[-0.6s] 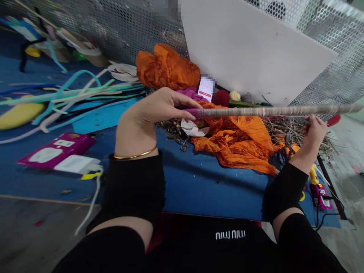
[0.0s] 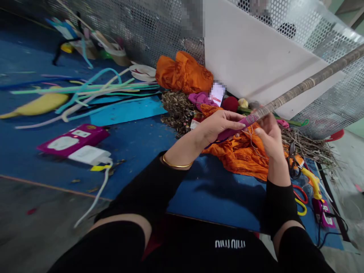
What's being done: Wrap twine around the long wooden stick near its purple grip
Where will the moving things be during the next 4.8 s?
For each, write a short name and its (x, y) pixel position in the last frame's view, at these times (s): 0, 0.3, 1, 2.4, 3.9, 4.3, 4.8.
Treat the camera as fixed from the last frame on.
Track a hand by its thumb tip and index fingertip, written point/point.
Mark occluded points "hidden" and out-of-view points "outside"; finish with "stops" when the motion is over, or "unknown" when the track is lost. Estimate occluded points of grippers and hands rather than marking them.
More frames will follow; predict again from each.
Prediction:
long wooden stick with purple grip: (283, 99) (279, 85) (280, 89) (280, 95) (286, 128) (287, 127) (256, 114)
thin twine strand: (253, 136) (255, 123) (251, 138) (254, 137) (257, 124) (259, 126) (285, 120)
left hand: (247, 129)/(250, 124) (245, 122)/(246, 119) (248, 125)/(248, 121) (246, 131)/(245, 129) (245, 139)/(250, 127) (245, 137)/(249, 132) (222, 119)/(228, 114)
right hand: (255, 128)/(255, 111) (265, 123)/(257, 133) (257, 125)/(260, 113) (261, 125)/(252, 137) (258, 120)/(255, 131) (266, 117)/(260, 128) (328, 119)/(322, 126)

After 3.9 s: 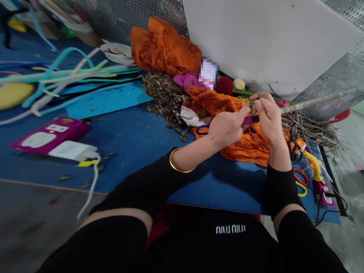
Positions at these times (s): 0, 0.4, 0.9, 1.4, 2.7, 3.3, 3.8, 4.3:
long wooden stick with purple grip: (288, 109) (290, 108) (254, 94) (242, 109) (280, 40) (280, 48) (278, 61) (281, 88)
thin twine strand: (254, 106) (256, 108) (287, 100) (282, 116) (272, 95) (259, 101) (254, 112) (255, 116)
left hand: (242, 125)/(247, 110) (241, 122)/(246, 116) (214, 102)/(221, 96) (185, 107)/(193, 101) (240, 101)/(241, 95) (244, 103)/(245, 98) (246, 111)/(247, 102) (245, 119)/(245, 118)
right hand: (255, 100)/(253, 114) (264, 96)/(258, 110) (338, 95)/(331, 105) (342, 104)/(333, 116) (286, 97)/(290, 92) (269, 104)/(258, 116) (264, 98)/(259, 114) (259, 107)/(251, 117)

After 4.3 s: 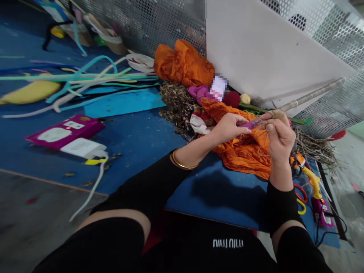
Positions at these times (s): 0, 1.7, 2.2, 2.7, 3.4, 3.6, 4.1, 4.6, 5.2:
long wooden stick with purple grip: (286, 108) (281, 109) (239, 105) (268, 105) (288, 82) (283, 77) (286, 100) (284, 98) (282, 109)
thin twine strand: (263, 131) (280, 118) (294, 119) (281, 120) (251, 123) (257, 121) (261, 128) (256, 134) (258, 129)
left hand: (251, 132)/(251, 131) (240, 119)/(244, 114) (202, 102)/(201, 96) (211, 114)/(213, 105) (247, 118)/(249, 111) (247, 114)/(248, 110) (253, 130)/(254, 117) (252, 128)/(252, 123) (249, 133)/(248, 129)
right hand: (267, 124)/(258, 131) (294, 114)/(284, 124) (353, 127)/(345, 132) unknown

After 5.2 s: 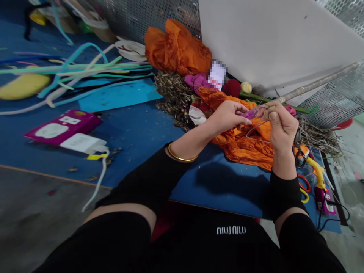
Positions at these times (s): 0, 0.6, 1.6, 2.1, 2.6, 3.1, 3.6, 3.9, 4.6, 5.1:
long wooden stick with purple grip: (287, 96) (291, 114) (275, 96) (251, 113) (271, 99) (303, 75) (294, 79) (293, 85) (294, 101) (290, 112)
thin twine strand: (260, 119) (259, 116) (280, 107) (293, 113) (281, 117) (262, 115) (264, 114) (263, 116) (271, 124) (259, 113)
left hand: (250, 123)/(249, 120) (250, 126)/(250, 125) (235, 107)/(240, 100) (208, 107)/(211, 101) unknown
right hand: (271, 112)/(262, 123) (262, 107)/(256, 119) (319, 105)/(310, 115) (360, 118)/(347, 125) (331, 116)/(322, 125) (264, 113)/(260, 106) (280, 105)/(267, 119) (271, 103)/(264, 119) (274, 110)/(264, 119) (262, 108)/(253, 116)

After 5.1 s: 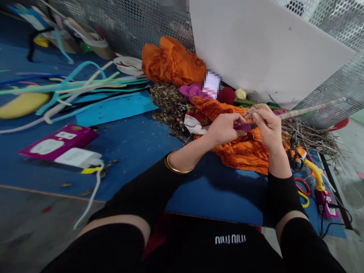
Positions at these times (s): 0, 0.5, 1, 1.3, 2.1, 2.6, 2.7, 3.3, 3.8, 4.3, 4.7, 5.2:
long wooden stick with purple grip: (283, 116) (283, 128) (269, 118) (254, 115) (260, 99) (284, 79) (280, 72) (282, 87) (283, 93) (281, 110) (282, 120) (282, 126)
thin twine strand: (251, 118) (252, 119) (266, 112) (278, 111) (274, 118) (248, 125) (247, 119) (257, 120) (251, 123) (253, 124) (250, 120) (254, 123)
left hand: (245, 133)/(244, 129) (244, 134)/(244, 125) (234, 123)/(239, 117) (215, 117)/(222, 110) (205, 114)/(208, 105) (243, 118)/(245, 112) (242, 115)/(244, 109) (251, 122)/(251, 110) (247, 122)/(246, 121) (247, 130)/(246, 130) (246, 134)/(246, 131) (245, 135)/(249, 126)
right hand: (252, 114)/(245, 122) (251, 114)/(248, 123) (285, 104)/(278, 115) (320, 110)/(318, 117) (323, 120)/(325, 120) (243, 120)/(242, 120) (247, 117)/(246, 127) (265, 109)/(259, 124) (255, 118)/(248, 130) (255, 119)/(249, 129) (251, 113)/(246, 122) (250, 110)/(249, 121)

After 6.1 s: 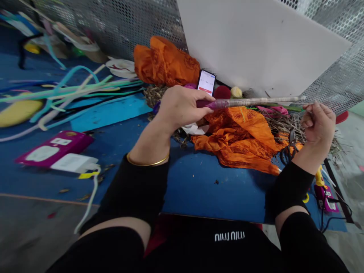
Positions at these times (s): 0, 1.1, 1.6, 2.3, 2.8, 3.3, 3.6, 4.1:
long wooden stick with purple grip: (247, 102) (269, 85) (268, 65) (271, 79) (273, 88) (274, 96) (276, 104) (279, 120)
thin twine strand: (276, 105) (241, 123) (243, 111) (250, 117) (250, 123) (246, 121) (246, 121) (247, 125)
left hand: (213, 109)/(214, 100) (224, 113)/(227, 104) (236, 108)/(237, 103) (243, 118)/(243, 112) (241, 121)/(240, 119) (241, 125)/(240, 122) (243, 130)/(241, 127) (243, 136)/(245, 132)
right hand: (312, 102)/(309, 111) (301, 106)/(303, 102) (244, 110)/(242, 122) (256, 103)/(252, 122) (252, 111)/(246, 122) (250, 116)/(247, 127) (250, 110)/(245, 121) (243, 110)/(239, 122)

